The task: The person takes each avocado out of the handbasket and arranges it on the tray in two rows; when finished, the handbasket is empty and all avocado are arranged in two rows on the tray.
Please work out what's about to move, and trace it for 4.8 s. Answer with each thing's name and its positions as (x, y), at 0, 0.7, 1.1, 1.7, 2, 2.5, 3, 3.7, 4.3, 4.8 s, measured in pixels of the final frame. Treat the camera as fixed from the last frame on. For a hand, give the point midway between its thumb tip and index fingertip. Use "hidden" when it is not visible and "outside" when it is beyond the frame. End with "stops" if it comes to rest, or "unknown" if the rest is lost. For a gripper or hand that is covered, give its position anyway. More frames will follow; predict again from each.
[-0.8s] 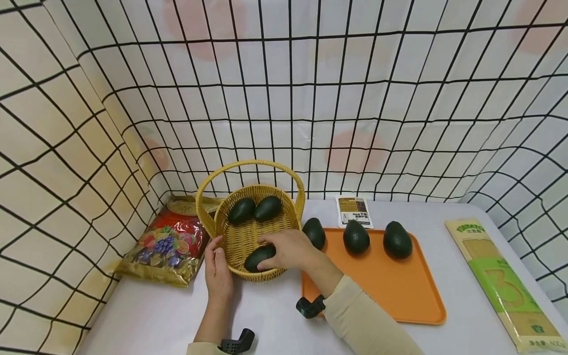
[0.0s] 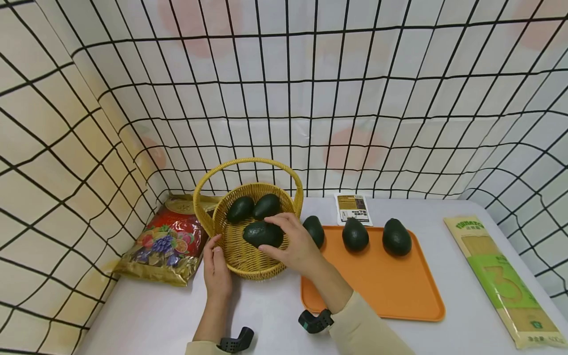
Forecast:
dark green avocado: (264, 235) (296, 243) (317, 249) (322, 263) (319, 273) (315, 285) stops
right hand: (267, 235) (296, 237) (318, 237) (319, 248) (316, 257) (311, 266) (311, 270) (317, 262) (296, 240) (270, 220)

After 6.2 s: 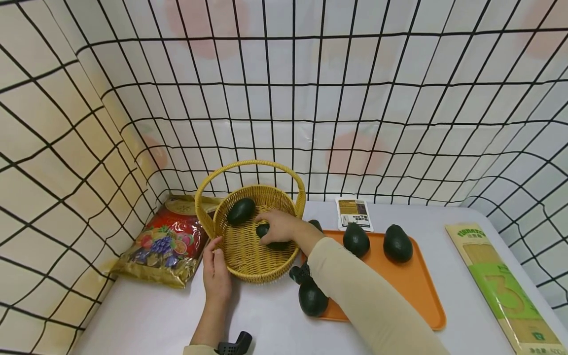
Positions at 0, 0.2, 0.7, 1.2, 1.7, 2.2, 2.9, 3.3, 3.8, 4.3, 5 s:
dark green avocado: (272, 236) (274, 237) (268, 240) (264, 240) (278, 240) (302, 255) (351, 281) (369, 293) stops
right hand: (260, 230) (262, 233) (258, 236) (253, 231) (272, 229) (299, 244) (342, 268) (362, 281) (360, 285) (360, 282) (367, 282)

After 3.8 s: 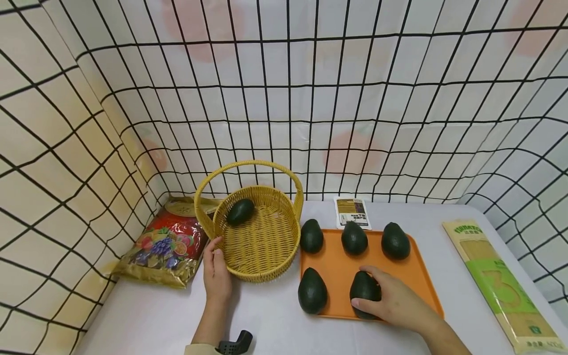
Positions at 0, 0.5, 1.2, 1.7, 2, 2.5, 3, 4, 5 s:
dark green avocado: (240, 212) (240, 212) (240, 212) (240, 212) (240, 212) (240, 212) (240, 212) (241, 212) (239, 227)
right hand: (358, 282) (358, 280) (365, 280) (368, 263) (348, 251) (290, 238) (257, 217) (251, 210) (243, 225)

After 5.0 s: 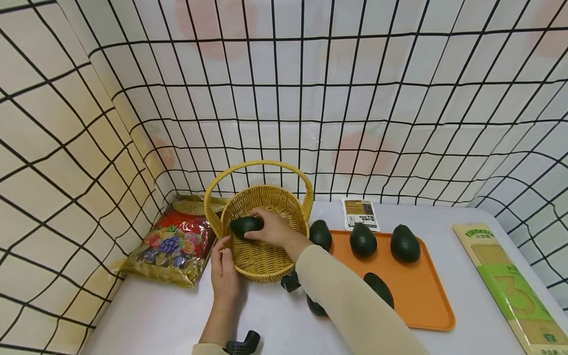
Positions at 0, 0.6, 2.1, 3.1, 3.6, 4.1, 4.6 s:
dark green avocado: (247, 227) (249, 221) (258, 220) (303, 235) (347, 244) (392, 256) (423, 284)
right hand: (250, 225) (250, 221) (257, 219) (302, 231) (344, 236) (387, 244) (418, 271)

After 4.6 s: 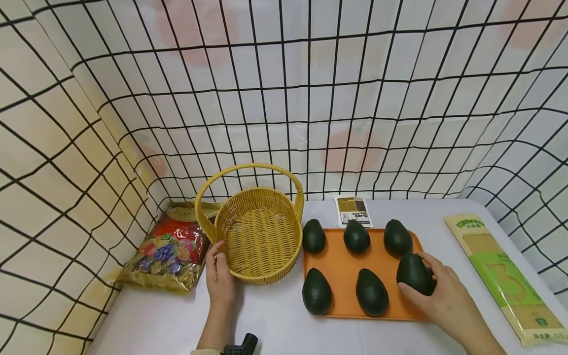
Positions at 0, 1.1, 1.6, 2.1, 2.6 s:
dark green avocado: (415, 277) (420, 288) (421, 290) (423, 289) (420, 294)
right hand: (410, 264) (415, 277) stops

